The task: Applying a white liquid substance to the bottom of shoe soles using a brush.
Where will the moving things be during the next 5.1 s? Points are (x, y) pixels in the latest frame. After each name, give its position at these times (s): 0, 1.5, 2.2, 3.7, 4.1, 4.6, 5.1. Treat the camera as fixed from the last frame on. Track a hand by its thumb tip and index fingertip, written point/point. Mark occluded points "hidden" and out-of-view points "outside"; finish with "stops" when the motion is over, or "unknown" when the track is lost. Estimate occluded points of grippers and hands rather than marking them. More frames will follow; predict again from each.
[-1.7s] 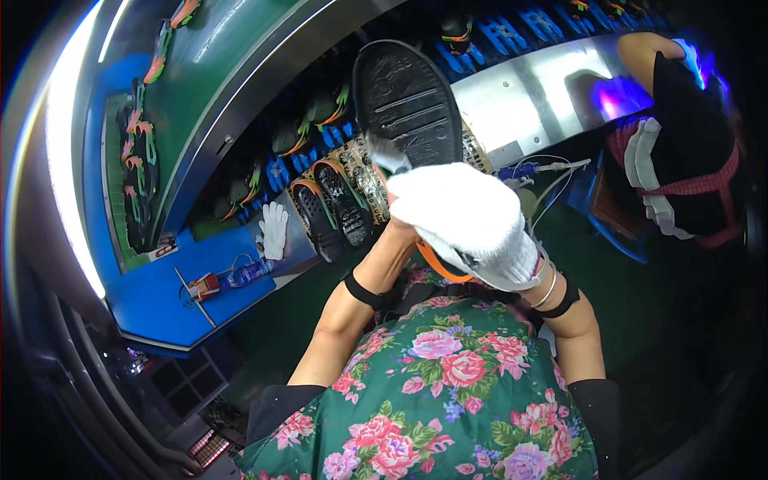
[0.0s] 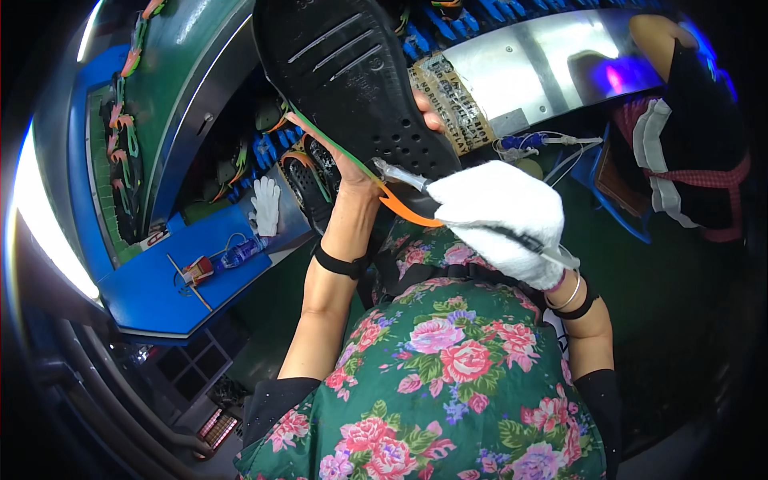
black shoe sole with orange and green trim: (358, 96) (358, 81) (381, 86) (430, 131) (431, 122) (471, 135) (467, 123)
glue brush with feed tube: (450, 202) (432, 203) (472, 225) (497, 142) (505, 158) (552, 183) (490, 140)
left hand: (283, 123)/(402, 84) (278, 113)/(407, 70) (309, 98)/(425, 74) (391, 114)/(434, 112) (391, 120)/(443, 114) (413, 139)/(503, 123) (415, 137)/(490, 132)
right hand: (453, 228)/(438, 210) (453, 250)/(434, 238) (475, 234)/(468, 221) (484, 158)/(478, 138) (495, 182)/(492, 161) (544, 223)/(546, 210) (505, 183)/(495, 162)

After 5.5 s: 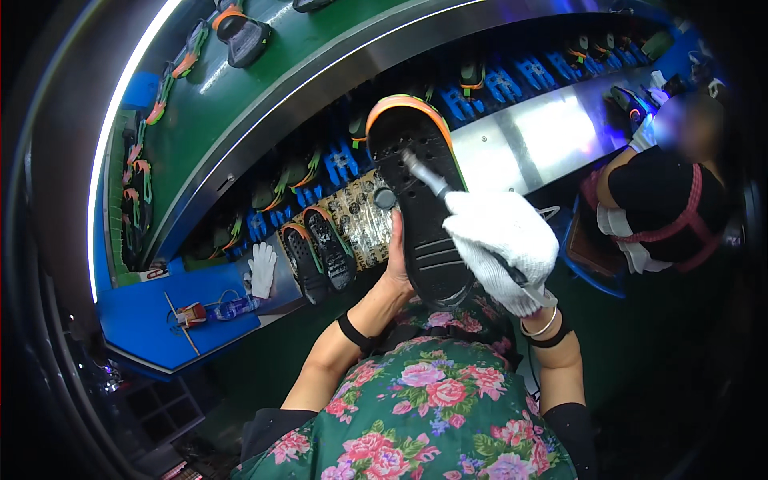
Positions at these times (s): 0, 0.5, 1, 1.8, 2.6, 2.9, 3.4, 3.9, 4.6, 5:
black shoe sole with orange and green trim: (420, 202) (406, 177) (379, 175) (400, 174) (463, 189) (450, 174) (444, 221) (276, 219) (161, 158) (161, 158)
black shoe sole with orange and green trim: (244, 36) (244, 36) (244, 36) (244, 36) (244, 36) (244, 36) (244, 36) (244, 36) (244, 36) (214, 109)
glue brush with feed tube: (456, 204) (426, 255) (442, 249) (444, 301) (441, 300) (457, 273) (517, 173) (468, 224) (452, 217) (473, 215)
left hand: (383, 207)/(445, 199) (365, 193)/(450, 174) (343, 178)/(427, 149) (341, 177)/(441, 153) (406, 176)/(441, 177) (392, 158)/(439, 161) (404, 201)/(455, 208) (231, 262)/(302, 195) (243, 73)/(223, 69) (198, 149)/(190, 151)
right hand: (456, 249)/(443, 230) (435, 283)/(419, 272) (443, 289)/(432, 277) (446, 315)/(436, 305) (451, 322)/(438, 314) (455, 293)/(451, 284) (504, 190)/(493, 176) (470, 241)/(473, 236) (449, 222)/(446, 208) (478, 218)/(477, 203)

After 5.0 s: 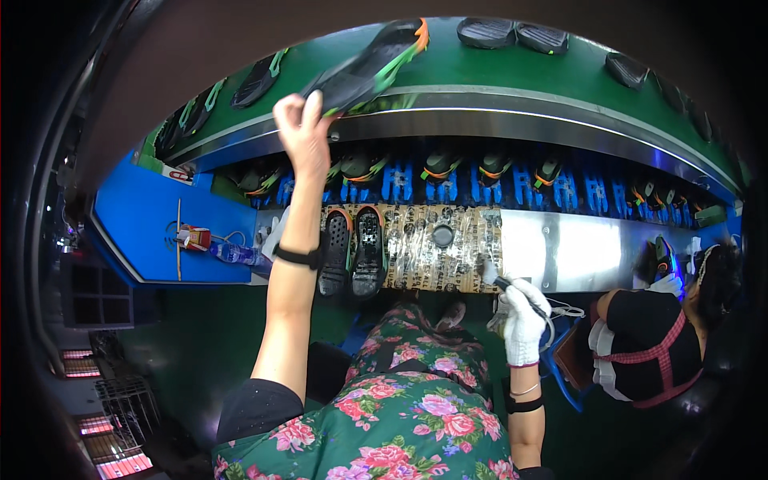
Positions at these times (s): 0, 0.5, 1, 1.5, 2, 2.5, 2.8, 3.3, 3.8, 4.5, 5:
black shoe sole with orange and green trim: (364, 72) (426, 289) (475, 277) (486, 278) (475, 254) (469, 258) (471, 259) (495, 252) (488, 250) (491, 248) (505, 241)
glue brush with feed tube: (510, 289) (511, 281) (516, 274) (513, 256) (481, 280) (508, 268) (511, 275) (514, 267) (520, 288) (508, 308) (501, 311)
left hand: (320, 95)/(308, 91) (424, 206)/(434, 218) (424, 239)/(496, 270) (443, 251)/(494, 257) (430, 259)/(483, 263) (442, 258)/(486, 265) (444, 253)/(483, 254) (445, 253)/(482, 245) (446, 247)/(500, 253) (441, 235)/(506, 259) (461, 233)/(513, 263)
right hand: (513, 294)/(518, 282) (507, 293)/(516, 281) (508, 287)/(513, 271) (500, 288)/(497, 269) (484, 309)/(486, 281) (498, 307)/(502, 280) (502, 315)/(505, 290) (499, 300)/(501, 276) (513, 306)/(521, 282) (508, 324)/(509, 303) (492, 340)/(493, 324)

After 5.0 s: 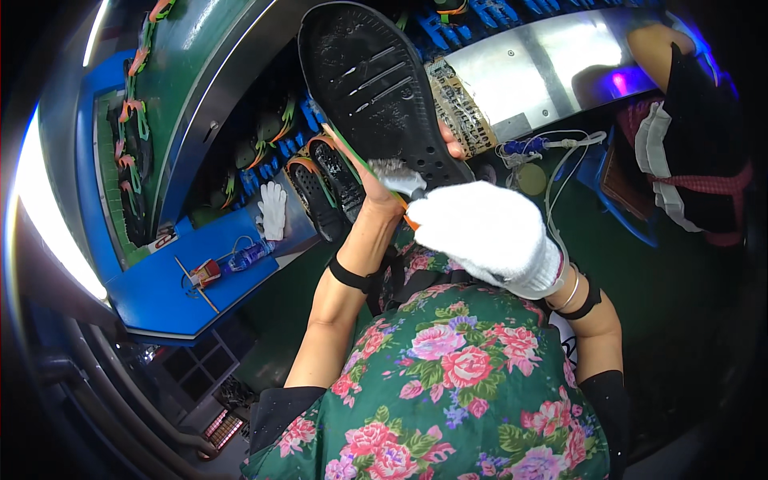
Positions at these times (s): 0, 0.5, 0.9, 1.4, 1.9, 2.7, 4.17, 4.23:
black shoe sole with orange and green trim: (384, 114) (364, 116) (360, 115) (353, 108) (344, 94) (349, 96) (466, 110) (465, 112)
glue brush with feed tube: (434, 202) (452, 205) (452, 210) (457, 227) (455, 227) (474, 215) (457, 212) (453, 221)
left hand: (337, 137)/(438, 124) (300, 135)/(411, 100) (289, 136)/(406, 97) (318, 118)/(410, 102) (310, 114)/(408, 96) (315, 111)/(406, 91) (384, 70)/(469, 91) (402, 69)/(470, 94)
right hand: (447, 242)/(423, 226) (461, 229)/(450, 213) (462, 236)/(454, 225) (467, 247)/(460, 232) (466, 257)/(449, 248) (478, 242)/(478, 235) (470, 255)/(453, 248) (462, 258)/(446, 250)

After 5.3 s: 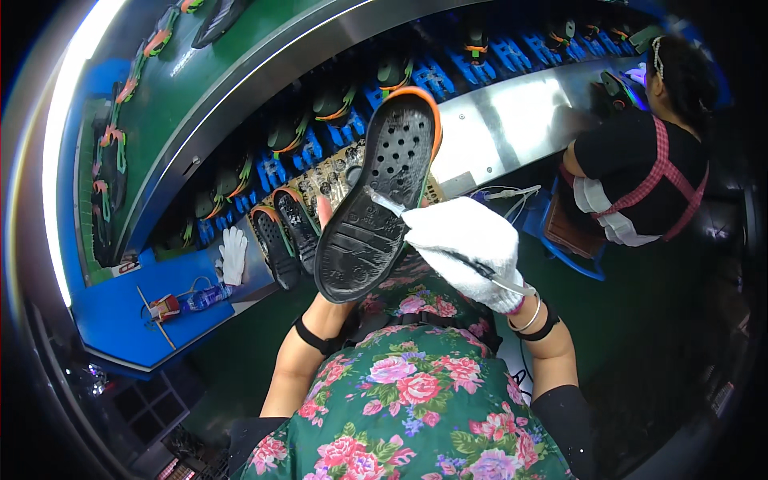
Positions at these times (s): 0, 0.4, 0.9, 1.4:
black shoe sole with orange and green trim: (380, 196) (397, 196) (393, 194) (379, 175)
glue brush with feed tube: (430, 230) (426, 190) (413, 172) (394, 213)
left hand: (333, 203)/(381, 197) (355, 196)/(414, 185) (352, 207)/(414, 190) (340, 189)/(418, 179)
right hand: (420, 248)/(414, 237) (433, 226)/(411, 208) (417, 246)/(401, 204) (408, 245)/(391, 229)

